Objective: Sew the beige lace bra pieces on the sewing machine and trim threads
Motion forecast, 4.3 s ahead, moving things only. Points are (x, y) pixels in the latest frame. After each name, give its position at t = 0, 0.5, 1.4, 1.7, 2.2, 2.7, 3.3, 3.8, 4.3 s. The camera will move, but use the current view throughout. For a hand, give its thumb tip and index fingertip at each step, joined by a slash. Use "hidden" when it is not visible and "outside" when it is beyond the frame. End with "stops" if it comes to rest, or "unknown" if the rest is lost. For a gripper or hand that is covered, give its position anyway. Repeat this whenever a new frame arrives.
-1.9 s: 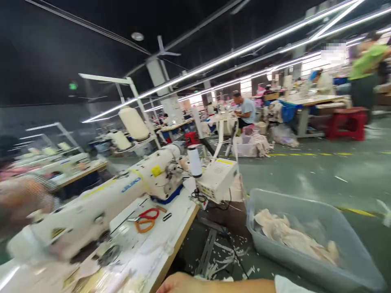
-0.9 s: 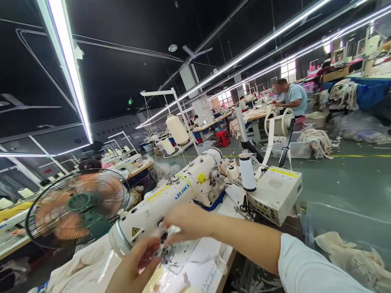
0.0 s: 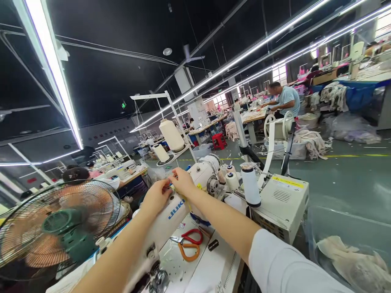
left hand: (169, 190)/(171, 184) (169, 190)/(170, 184) (159, 205)/(166, 202) (159, 204)/(161, 211) (157, 203)/(162, 207) (157, 205)/(161, 210) (151, 209)/(154, 217) stops
right hand: (167, 177)/(169, 173) (167, 179)/(169, 173) (168, 209)/(170, 206) (177, 186)/(180, 190) (172, 189)/(175, 186) (170, 189)/(172, 187) (166, 188)/(168, 183) (168, 193)/(170, 187) (163, 200)/(165, 195)

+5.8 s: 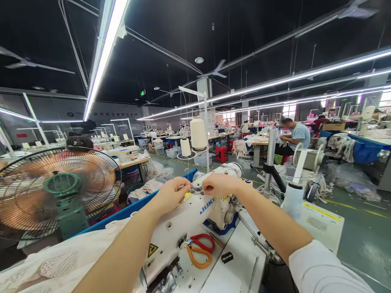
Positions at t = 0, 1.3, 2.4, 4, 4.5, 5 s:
right hand: (208, 192)/(209, 196) (200, 195)/(197, 194) unknown

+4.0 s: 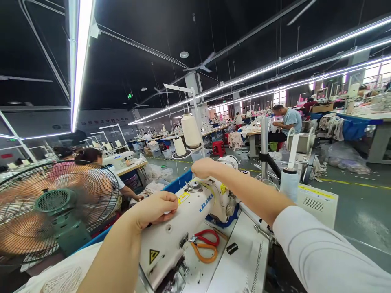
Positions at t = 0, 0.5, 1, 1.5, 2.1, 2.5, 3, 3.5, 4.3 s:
red and orange scissors: (205, 244) (205, 244) (205, 244) (205, 244) (205, 244) (205, 244) (205, 244) (213, 238) (225, 228)
bobbin of white thread: hidden hidden (162, 193) (161, 189) (163, 189) (164, 190) (166, 190) (169, 190) hidden
left hand: (180, 209)/(173, 212) (180, 208)/(173, 212) (174, 187)/(167, 193) (170, 181)/(163, 187) (169, 185)/(167, 188) (167, 184)/(168, 186) (164, 182)/(166, 185) (171, 181)/(173, 187) (181, 177)/(172, 186)
right hand: (194, 185)/(193, 180) (195, 190)/(194, 185) (195, 180)/(187, 181) (199, 180)/(184, 184) (206, 180)/(189, 178) (202, 178)/(190, 182) (215, 182)/(202, 179) unknown

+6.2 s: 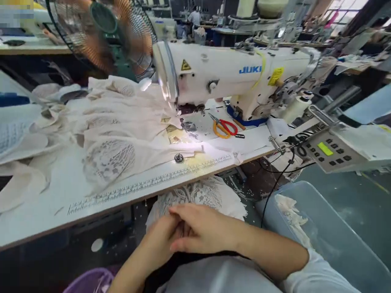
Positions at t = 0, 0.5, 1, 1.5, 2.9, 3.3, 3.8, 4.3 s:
bobbin of white thread: hidden hidden hidden hidden (182, 205) (182, 200) (199, 204) (218, 197)
right hand: (167, 259)/(164, 218) (173, 240)/(166, 231) unknown

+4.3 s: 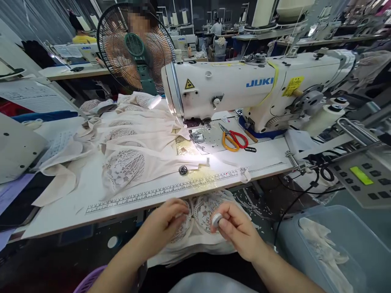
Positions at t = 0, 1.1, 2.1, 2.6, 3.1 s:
bobbin of white thread: (217, 220) (180, 241) hidden hidden hidden
metal bobbin case: (183, 170) (179, 245) (183, 247) (187, 251) (182, 239)
left hand: (184, 215)/(190, 219) (177, 240)/(179, 236) (180, 245)/(183, 240) (185, 249)/(189, 242) (179, 238)/(181, 231)
right hand: (220, 220)/(216, 222) (185, 242)/(180, 243) (185, 239)/(184, 249) (188, 230)/(188, 241) (195, 245)/(198, 256)

